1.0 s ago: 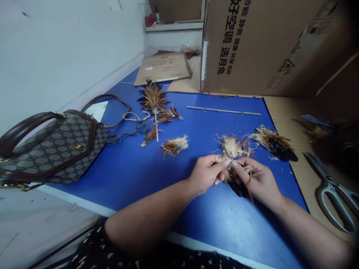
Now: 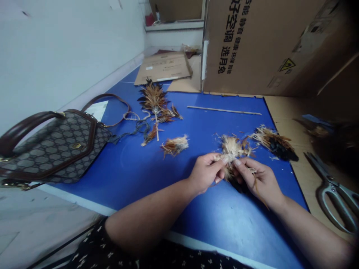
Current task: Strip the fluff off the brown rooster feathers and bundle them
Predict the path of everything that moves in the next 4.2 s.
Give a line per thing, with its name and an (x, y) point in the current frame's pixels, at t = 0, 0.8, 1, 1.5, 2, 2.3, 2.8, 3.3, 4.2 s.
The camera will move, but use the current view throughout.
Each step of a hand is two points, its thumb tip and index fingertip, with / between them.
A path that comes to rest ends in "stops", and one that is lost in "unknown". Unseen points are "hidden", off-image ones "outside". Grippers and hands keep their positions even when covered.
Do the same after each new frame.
right hand: (235, 164)/(237, 177) (232, 170)/(237, 184) (229, 173)/(233, 183) (232, 168)/(232, 170) (234, 164)/(233, 160) (233, 165)/(233, 173) (234, 164)/(234, 166) (231, 167)/(234, 172) (230, 167)/(235, 173)

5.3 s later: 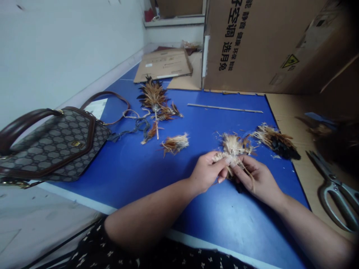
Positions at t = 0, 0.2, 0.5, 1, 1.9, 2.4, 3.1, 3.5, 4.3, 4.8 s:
left hand: (233, 158)/(225, 165) (234, 159)/(225, 164) (232, 158)/(225, 165) (228, 156)/(222, 160) (233, 158)/(227, 166) (235, 158)/(227, 168) (228, 152)/(230, 157) (231, 154)/(226, 162) (233, 162)/(229, 166) (231, 157)/(224, 162)

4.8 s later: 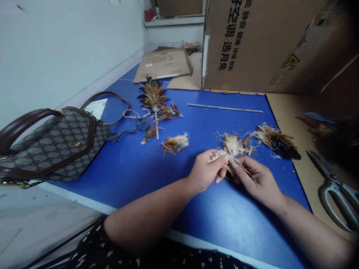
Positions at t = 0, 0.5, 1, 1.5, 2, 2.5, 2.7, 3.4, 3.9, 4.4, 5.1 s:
small bunch of brown rooster feathers: (228, 164) (229, 164) (228, 164) (228, 164) (227, 162) (218, 155) (222, 158) (231, 166) stops
left hand: (231, 156)/(224, 162) (234, 159)/(227, 166) (232, 157)/(227, 163) (233, 158)/(229, 164) (227, 155)/(225, 160) (219, 147)/(214, 155) (223, 151)/(218, 157) (235, 162)/(230, 169) (234, 161)/(229, 168) (236, 162)/(231, 169) (239, 166)/(234, 166)
right hand: (233, 167)/(233, 173) (231, 167)/(234, 174) (231, 168)/(233, 177) (231, 170)/(232, 179) (235, 165)/(233, 178) (236, 163)/(231, 171) (242, 161)/(236, 169) (237, 167)/(238, 181) (237, 167)/(236, 181) (234, 171)/(226, 183) (230, 174)/(226, 184)

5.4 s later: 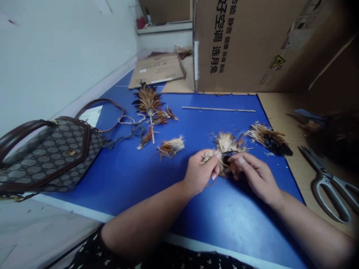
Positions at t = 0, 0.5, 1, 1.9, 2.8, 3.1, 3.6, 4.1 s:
left hand: (223, 154)/(220, 159) (224, 157)/(220, 162) (224, 156)/(220, 161) (221, 153)/(217, 157) (227, 160)/(224, 162) (229, 163)/(226, 163) (227, 160)/(224, 162) (228, 161)/(226, 156)
right hand: (238, 160)/(231, 164) (245, 162)/(238, 149) (232, 160)/(231, 155) (227, 165)/(227, 164) (231, 162)/(231, 157) (230, 164)/(229, 158) (227, 166)/(226, 162) (232, 164)/(228, 162)

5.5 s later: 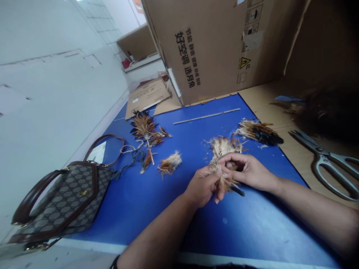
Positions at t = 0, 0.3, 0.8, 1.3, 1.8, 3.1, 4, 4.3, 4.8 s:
small bunch of brown rooster feathers: (224, 176) (221, 173) (223, 178) (224, 181) (224, 181) (224, 185) (231, 191) stops
left hand: (221, 169)/(227, 172) (219, 166)/(224, 168) (223, 168)/(223, 180) (222, 168)/(227, 181) (222, 169)/(226, 181) (223, 170)/(225, 178) (230, 180)/(234, 191) (234, 187)/(228, 198) (233, 186)/(229, 185)
right hand: (222, 174)/(219, 166) (223, 171)/(218, 162) (222, 169)/(217, 159) (225, 171)/(215, 154) (225, 173)/(214, 161) (224, 176)/(212, 162) (224, 177)/(215, 175) (222, 179)/(215, 177) (218, 181)/(219, 180)

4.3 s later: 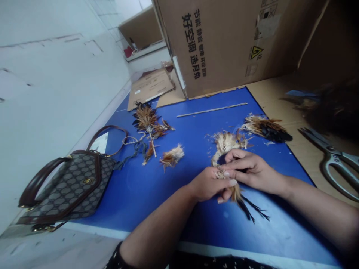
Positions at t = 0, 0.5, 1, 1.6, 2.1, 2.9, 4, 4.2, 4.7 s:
small bunch of brown rooster feathers: (233, 188) (233, 187) (233, 178) (232, 179) (228, 177) (220, 165) (224, 166) (226, 167) (226, 171)
left hand: (239, 183)/(231, 193) (236, 181)/(232, 181) (233, 168)/(236, 172) (228, 164)/(232, 174) (228, 166)/(229, 173) (218, 156)/(221, 163) (222, 160)/(223, 169) (224, 161)/(224, 169) (226, 163)/(228, 169)

